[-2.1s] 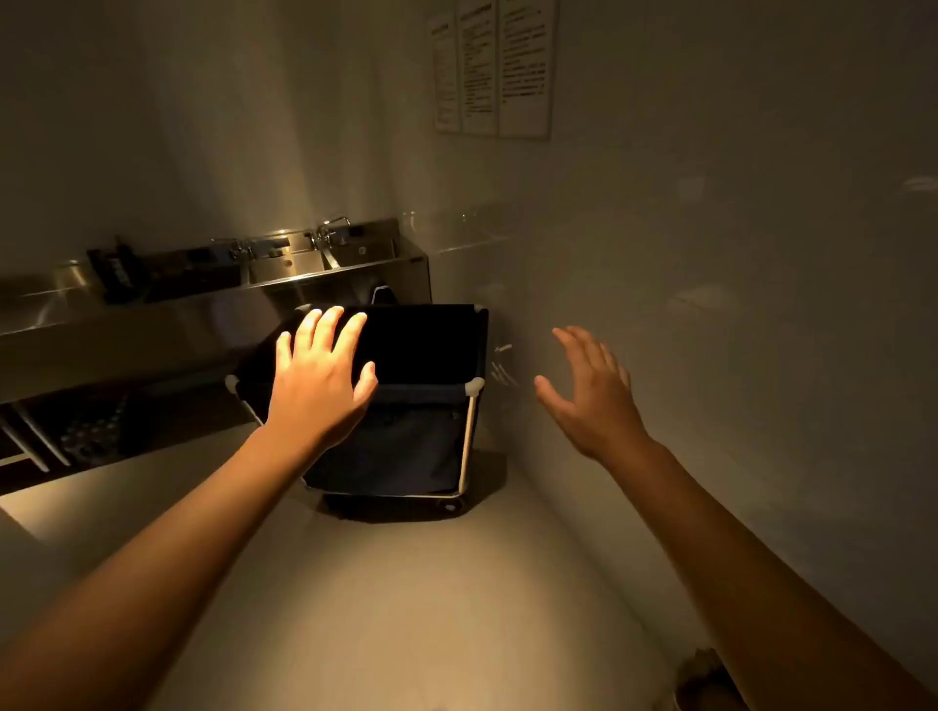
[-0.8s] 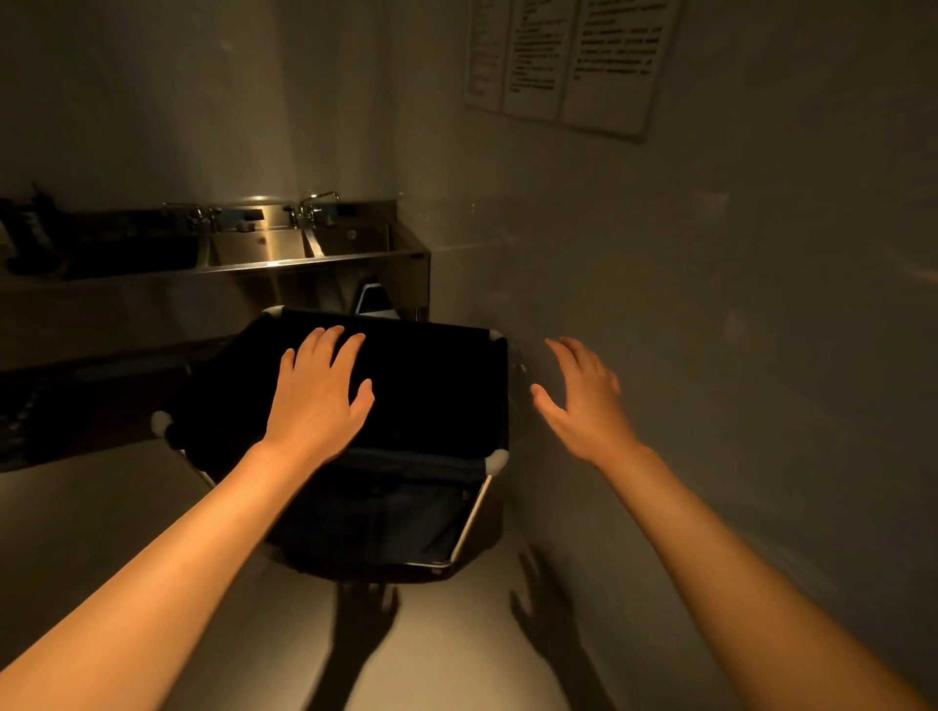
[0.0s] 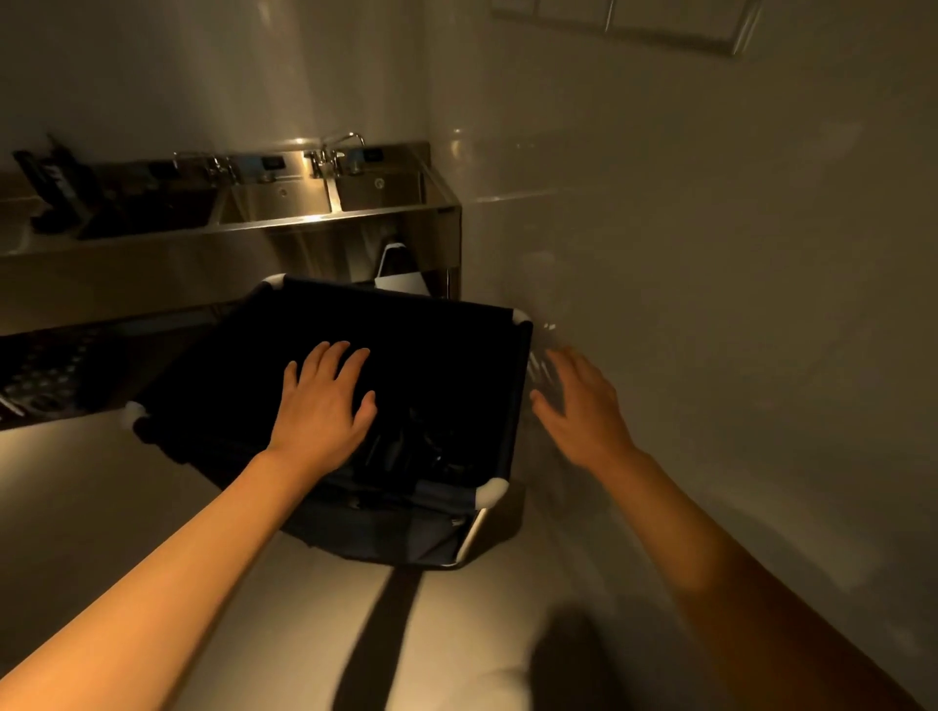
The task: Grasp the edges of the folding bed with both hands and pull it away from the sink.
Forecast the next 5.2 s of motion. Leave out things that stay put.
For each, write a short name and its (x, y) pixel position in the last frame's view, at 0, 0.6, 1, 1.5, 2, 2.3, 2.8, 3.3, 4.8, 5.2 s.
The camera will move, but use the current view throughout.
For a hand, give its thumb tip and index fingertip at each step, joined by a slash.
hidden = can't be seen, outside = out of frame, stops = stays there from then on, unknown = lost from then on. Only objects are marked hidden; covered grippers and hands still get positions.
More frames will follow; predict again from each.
dark navy fabric folding bed (wheeled cart with white corners): (366, 399) (366, 399) (366, 399) (366, 399) (346, 391) (344, 389) (341, 397) (334, 403) (245, 410) (235, 414)
left hand: (372, 393)/(362, 350) (319, 399)/(317, 370) (316, 422)/(310, 401) (340, 431)/(332, 413) (363, 479)/(356, 465) (363, 485)/(356, 467) (379, 489)/(369, 473) (380, 489)/(367, 474) (382, 482)/(363, 476) (369, 468)/(343, 474)
right hand: (535, 390)/(551, 351) (444, 393)/(458, 363) (430, 424)/(445, 399) (459, 429)/(470, 406) (481, 460)/(489, 427) (493, 462)/(494, 425) (508, 457)/(505, 422) (500, 456)/(494, 421) (416, 436)/(397, 410) (397, 421)/(383, 413)

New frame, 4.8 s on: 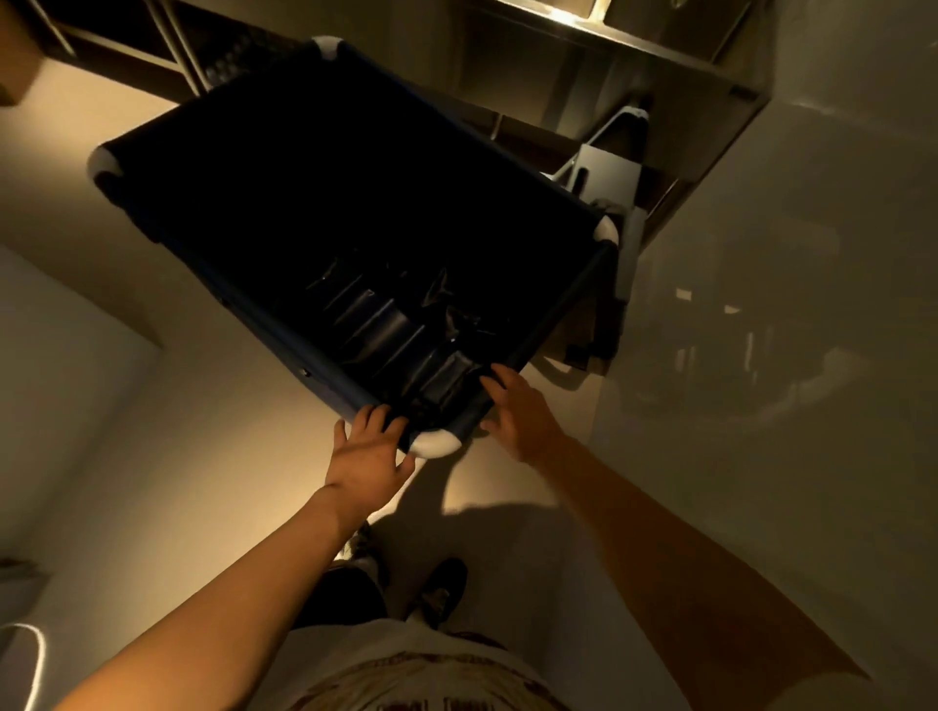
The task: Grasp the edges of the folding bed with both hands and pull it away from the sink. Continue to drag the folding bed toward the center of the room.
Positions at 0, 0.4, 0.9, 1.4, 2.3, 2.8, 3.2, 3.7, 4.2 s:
dark navy fabric folding bed (wheeled cart with white corners): (359, 235) (349, 227) (329, 219) (306, 201) (268, 162) (267, 159) (275, 165) (270, 163) (277, 169)
left hand: (415, 454)/(404, 424) (413, 422)/(389, 401) (377, 393)/(357, 378) (338, 364)/(325, 351) (342, 302)/(331, 301) (340, 298)/(324, 294) (344, 304)/(328, 300) (348, 311)/(332, 310) (373, 283)/(352, 286)
right hand: (486, 424)/(486, 375) (479, 385)/(471, 361) (464, 354)/(461, 342) (422, 325)/(422, 312) (415, 220)/(412, 211) (414, 218)/(409, 208) (423, 221)/(416, 206) (454, 216)/(449, 198) (451, 185)/(435, 166)

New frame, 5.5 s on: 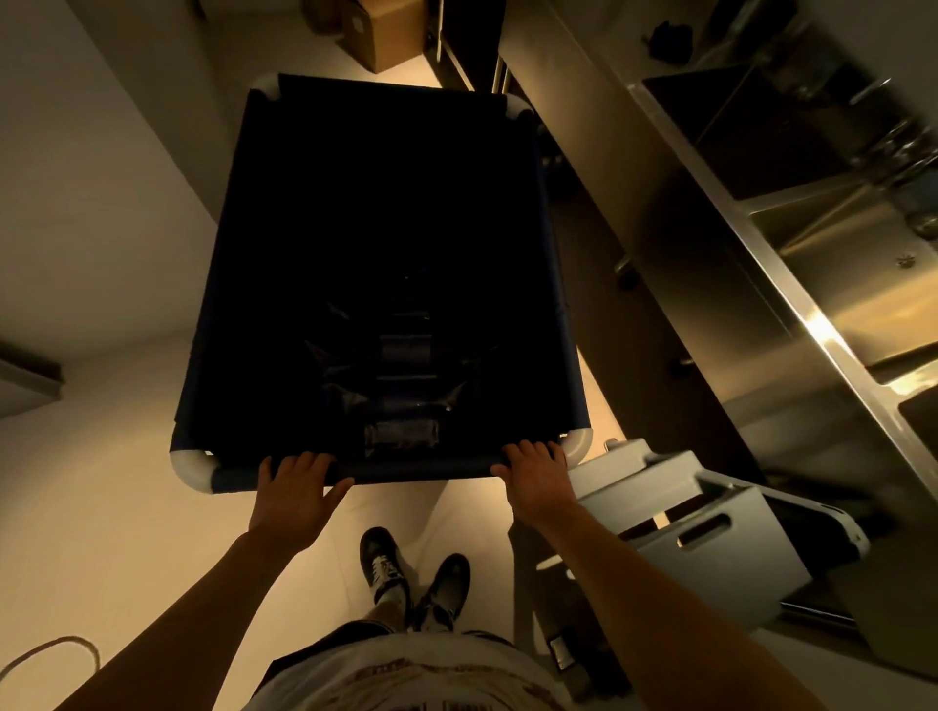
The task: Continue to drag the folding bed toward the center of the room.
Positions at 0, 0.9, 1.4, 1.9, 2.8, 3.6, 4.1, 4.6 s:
dark navy fabric folding bed (wheeled cart with white corners): (393, 279) (372, 213) (377, 160) (374, 122) (346, 54) (329, 2) outside outside
left hand: (346, 476)/(331, 465) (326, 391)/(323, 383) (331, 325)/(325, 321) (330, 280)/(326, 270) (327, 196)/(324, 194) (319, 131)/(316, 133) (312, 89)/(305, 87) (299, 63)/(294, 62)
right hand: (499, 463)/(504, 451) (498, 377)/(494, 367) (491, 312)/(484, 306) (484, 265)/(480, 261) (462, 174)/(458, 176) (444, 110)/(438, 118) (431, 70)/(427, 77) (418, 45)/(413, 52)

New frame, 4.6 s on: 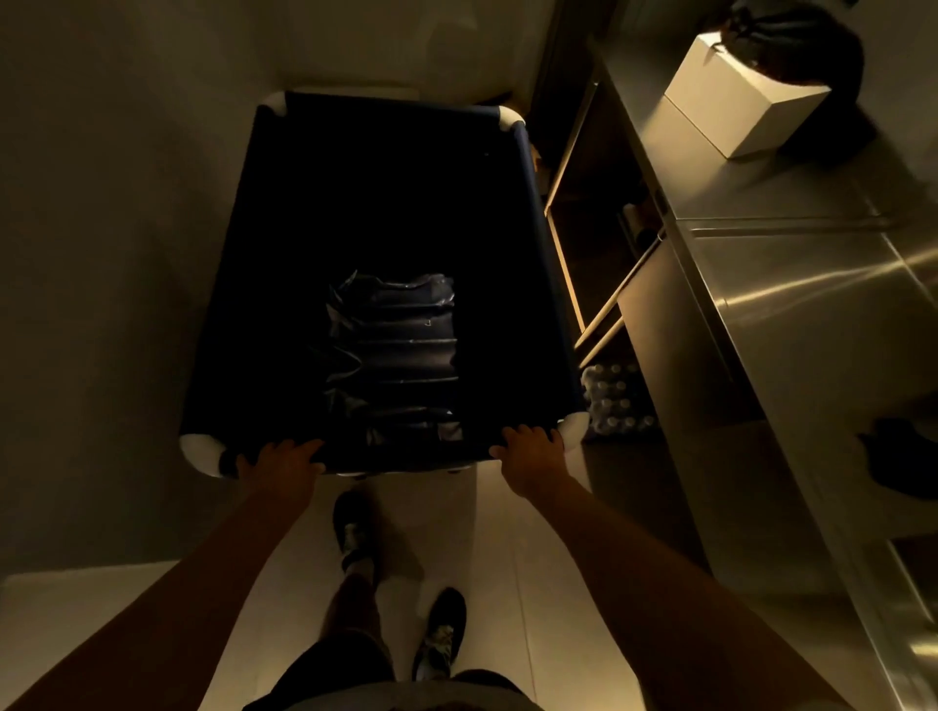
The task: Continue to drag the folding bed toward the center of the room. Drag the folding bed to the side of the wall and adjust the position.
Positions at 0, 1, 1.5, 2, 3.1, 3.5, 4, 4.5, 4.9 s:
dark navy fabric folding bed (wheeled cart with white corners): (390, 281) (411, 174) (424, 174) (408, 207) (361, 292) (345, 304) (324, 307) (303, 294) (284, 290)
left hand: (317, 462)/(317, 438) (327, 310)/(332, 300) (323, 293)/(326, 284) (301, 323)/(299, 310) (219, 430)/(219, 402) (210, 454)/(209, 428) (212, 467)/(207, 442) (204, 481)/(216, 453) (218, 492)/(226, 466)
right hand: (506, 457)/(498, 448) (476, 336)/(479, 336) (456, 334)/(464, 343) (423, 375)/(437, 381) (362, 493)/(384, 488) (358, 516)/(383, 510) (382, 533)/(380, 519) (396, 494)/(412, 483) (415, 479)/(421, 463)

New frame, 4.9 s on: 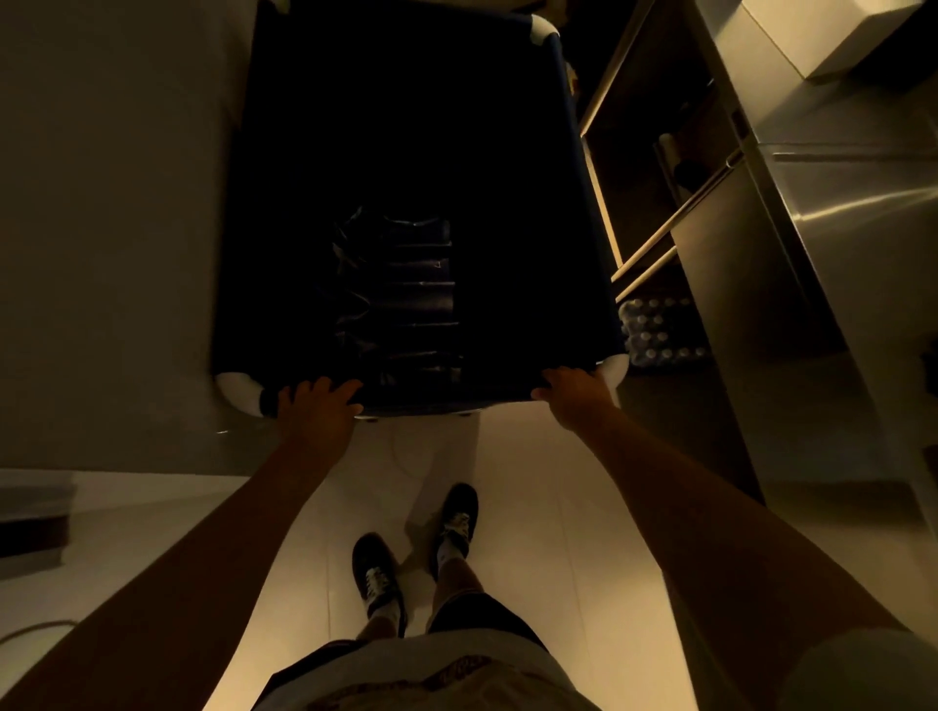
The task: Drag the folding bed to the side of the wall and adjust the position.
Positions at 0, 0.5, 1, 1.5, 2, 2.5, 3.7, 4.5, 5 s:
dark navy fabric folding bed (wheeled cart with white corners): (410, 202) (407, 201) (410, 186) (424, 168) (418, 130) (404, 74) outside outside outside
left hand: (355, 405)/(353, 382) (359, 407)/(357, 385) (365, 395)/(359, 373) (368, 361)/(349, 352) (365, 318)/(349, 306) (358, 257)/(341, 251) (351, 137)/(333, 141) (357, 76)/(341, 84) (351, 43)/(338, 52)
right hand: (541, 391)/(539, 378) (547, 386)/(539, 374) (541, 365)/(538, 347) (536, 337)/(534, 329) (530, 302)/(525, 296) (512, 237)/(513, 233) (485, 127)/(493, 131) (475, 78)/(484, 88) (466, 39)/(473, 45)

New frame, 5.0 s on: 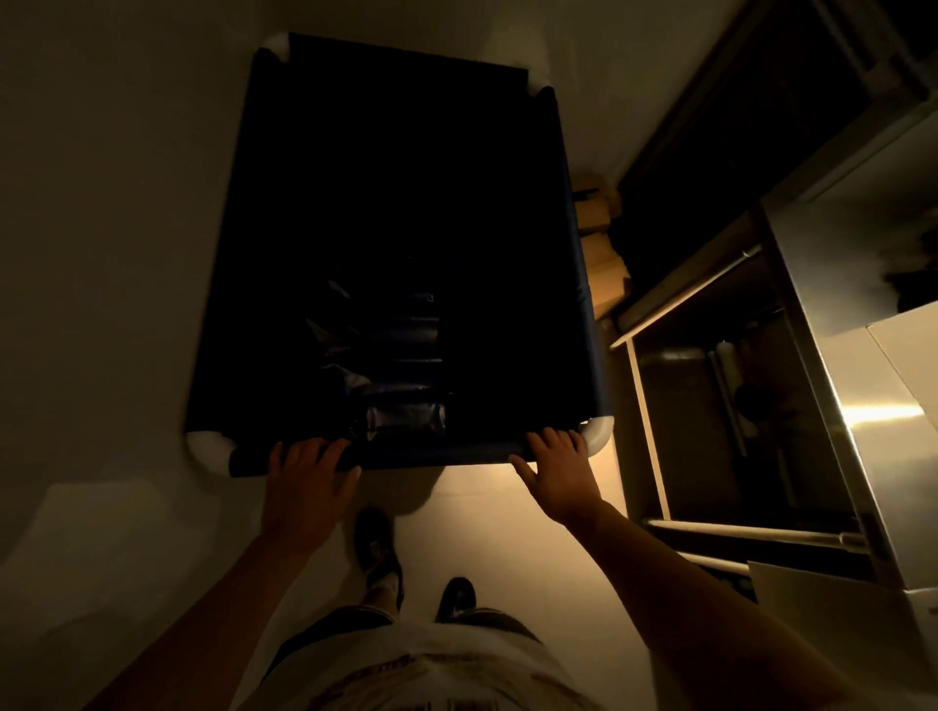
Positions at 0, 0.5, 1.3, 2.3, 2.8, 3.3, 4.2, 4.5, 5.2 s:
dark navy fabric folding bed (wheeled cart with white corners): (402, 255) (393, 221) (412, 160) (413, 118) (411, 120) (415, 120) (405, 116) (402, 116) (404, 126)
left hand: (354, 471)/(337, 454) (352, 425)/(333, 415) (360, 338)/(339, 335) (367, 290)/(350, 287) stops
right hand: (515, 455)/(524, 436) (489, 414)/(500, 392) (488, 332)/(490, 324) (484, 289)/(483, 285) (483, 289)/(482, 286) (484, 288)/(483, 285) (484, 284)/(494, 278) (483, 284)/(492, 274) (483, 290)/(489, 283)

